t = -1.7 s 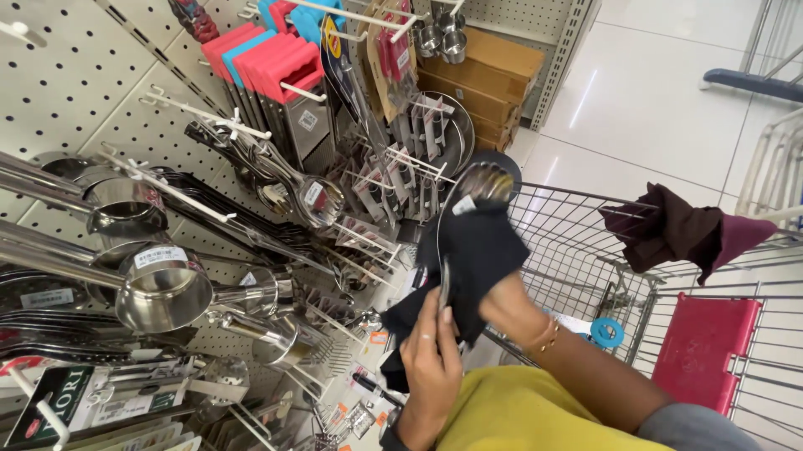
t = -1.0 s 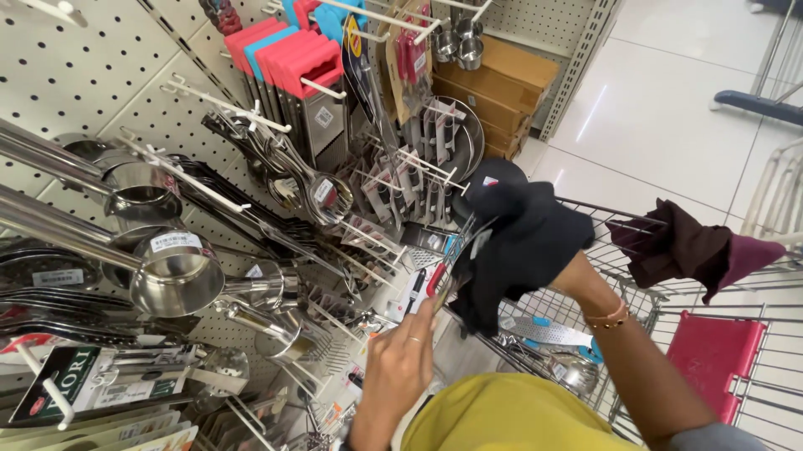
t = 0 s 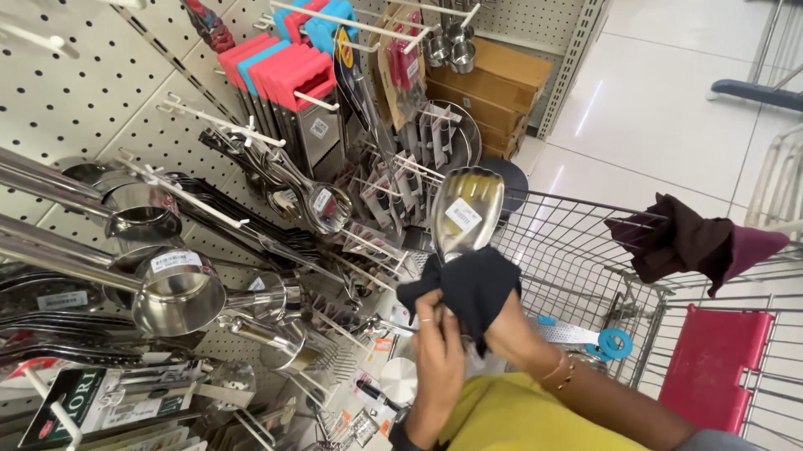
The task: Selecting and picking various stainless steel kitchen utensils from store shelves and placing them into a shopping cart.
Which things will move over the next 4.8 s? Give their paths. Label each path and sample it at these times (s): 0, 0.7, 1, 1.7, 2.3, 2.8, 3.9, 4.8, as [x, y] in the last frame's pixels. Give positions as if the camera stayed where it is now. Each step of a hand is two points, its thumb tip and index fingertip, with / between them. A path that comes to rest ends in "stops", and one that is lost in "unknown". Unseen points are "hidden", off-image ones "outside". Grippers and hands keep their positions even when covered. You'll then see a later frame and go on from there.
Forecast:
black cleaning cloth: [472, 286] [510, 316] [515, 265] [471, 314] [424, 262] [368, 206] [522, 260] [675, 359]
steel serving spoon: [462, 238] [451, 336] [423, 287] [424, 339] [375, 276] [327, 221] hidden hidden
left hand: [448, 309]/[444, 295] [415, 328]/[424, 312] [399, 303]/[404, 297] [385, 251]/[398, 244] [316, 159]/[305, 159] [255, 112]/[241, 118] [328, 166]/[296, 153] [545, 329]/[546, 326]
right hand: [452, 283]/[457, 274] [494, 335]/[485, 321] [502, 275]/[500, 264] [436, 322]/[442, 308] [386, 269]/[394, 253] [361, 208]/[352, 196] [526, 249]/[520, 248] [687, 351]/[689, 349]

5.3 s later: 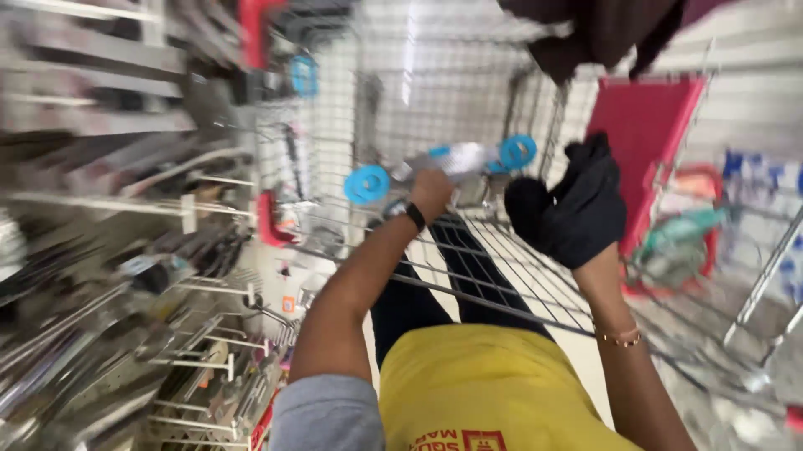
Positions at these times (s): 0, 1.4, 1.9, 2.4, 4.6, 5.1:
black cleaning cloth: [575, 207] [312, 338] [335, 333] [337, 318] hidden hidden
steel serving spoon: hidden [128, 449] outside [259, 420] outside outside
left hand: [444, 189]/[444, 190] outside outside outside outside outside
right hand: [559, 218]/[573, 199] [287, 323]/[273, 302] [365, 368]/[353, 355] [304, 306]/[299, 311] unknown

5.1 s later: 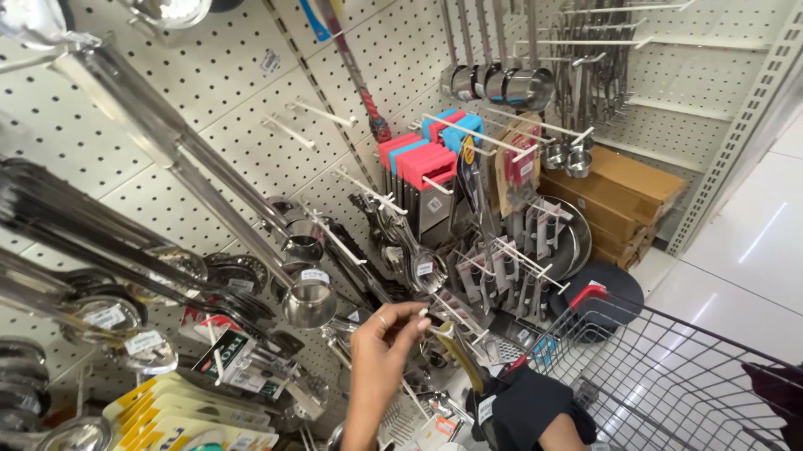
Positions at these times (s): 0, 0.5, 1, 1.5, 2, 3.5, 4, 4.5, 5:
black cleaning cloth: hidden hidden [534, 425] [527, 437] [526, 425] [474, 357] [609, 383] outside outside
steel serving spoon: [474, 376] [472, 397] [481, 402] [473, 415] [476, 389] [418, 260] [407, 256] stops
left hand: [424, 323]/[423, 310] [413, 334]/[409, 332] [407, 379]/[418, 357] [401, 363]/[398, 363] [412, 320]/[415, 335] [389, 220]/[373, 209] [588, 397]/[587, 371] outside outside

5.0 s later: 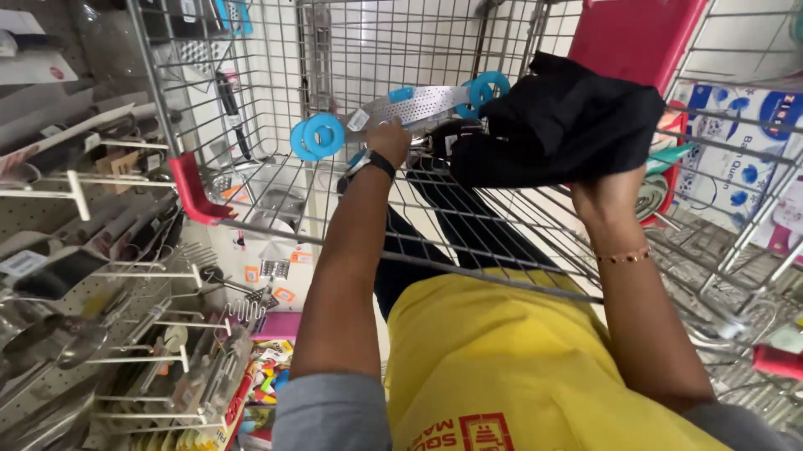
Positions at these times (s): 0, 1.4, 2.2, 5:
black cleaning cloth: [567, 125] [381, 144] [159, 355] [250, 315]
steel serving spoon: hidden hidden outside [117, 447]
left hand: [403, 135]/[401, 138] [373, 247]/[372, 235] outside outside
right hand: [637, 115]/[603, 94] [432, 204]/[425, 191] [98, 355]/[89, 352] [276, 337]/[239, 330]

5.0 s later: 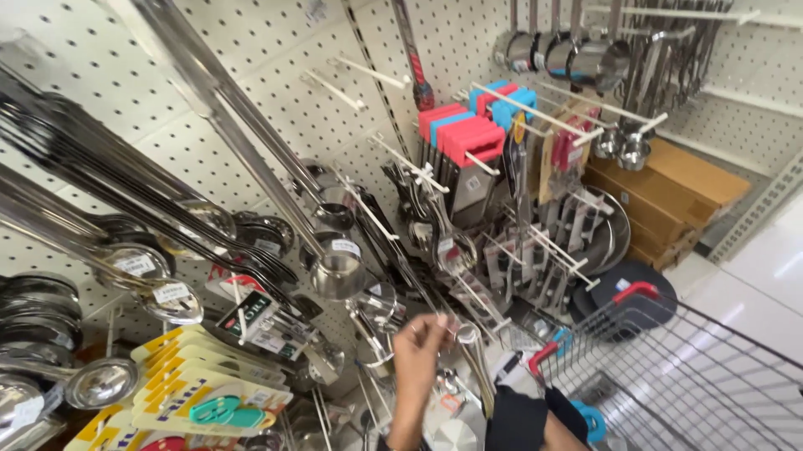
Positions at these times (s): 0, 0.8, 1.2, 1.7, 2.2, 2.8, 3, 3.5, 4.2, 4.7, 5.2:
black cleaning cloth: [527, 421] [521, 330] [510, 321] [508, 318] [488, 287] [471, 260] [469, 264] [501, 270] outside outside outside
steel serving spoon: [482, 378] [479, 264] [469, 252] hidden hidden hidden hidden [446, 218] [446, 227] stops
left hand: [441, 318]/[449, 324] [456, 152]/[443, 157] [444, 162]/[438, 159] [453, 193]/[425, 159] [449, 212]/[437, 175] [429, 197]/[418, 154] [428, 196]/[416, 154] [451, 231]/[416, 220] [739, 430]/[747, 379] outside [612, 441]/[610, 439]
right hand: [520, 447]/[510, 420] [513, 304]/[510, 290] [503, 290]/[499, 283] [510, 288]/[505, 284] [466, 250]/[468, 231] [450, 230]/[449, 215] [450, 229]/[449, 217] [505, 266]/[508, 254] outside outside outside

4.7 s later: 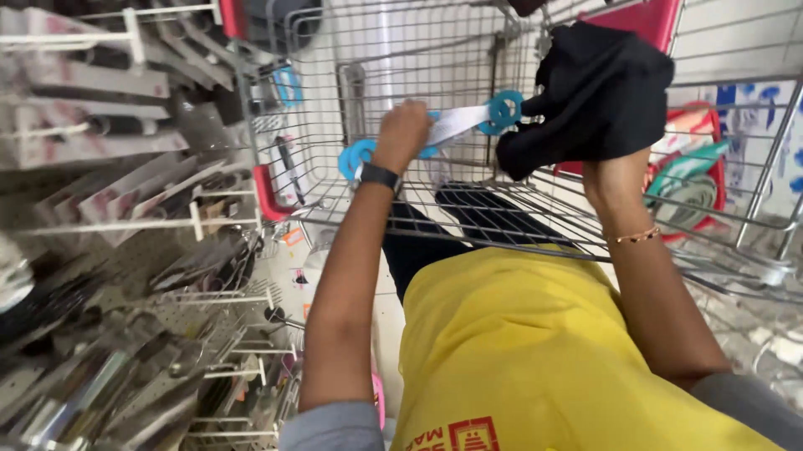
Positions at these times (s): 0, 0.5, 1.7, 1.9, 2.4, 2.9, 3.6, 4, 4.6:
black cleaning cloth: [595, 98] [558, 133] [323, 288] [375, 227] [560, 52] [318, 191] [278, 369] [325, 206] [276, 210]
long steel grater with blue ring handles: [439, 128] [423, 132] [279, 326] [272, 317] [244, 253] [322, 324] [247, 394] [88, 293] outside
left hand: [432, 123]/[424, 120] [385, 137]/[382, 136] [263, 374]/[259, 359] [227, 420]/[206, 419] [256, 383]/[213, 376] [266, 420]/[206, 382] [192, 354]/[153, 343] outside unknown
right hand: [626, 100]/[616, 76] [586, 153]/[588, 134] [314, 329]/[302, 316] [296, 337]/[279, 327] [312, 175]/[290, 151] [241, 171]/[210, 94] [243, 386]/[177, 387] [300, 237]/[287, 233] [225, 233]/[227, 214]

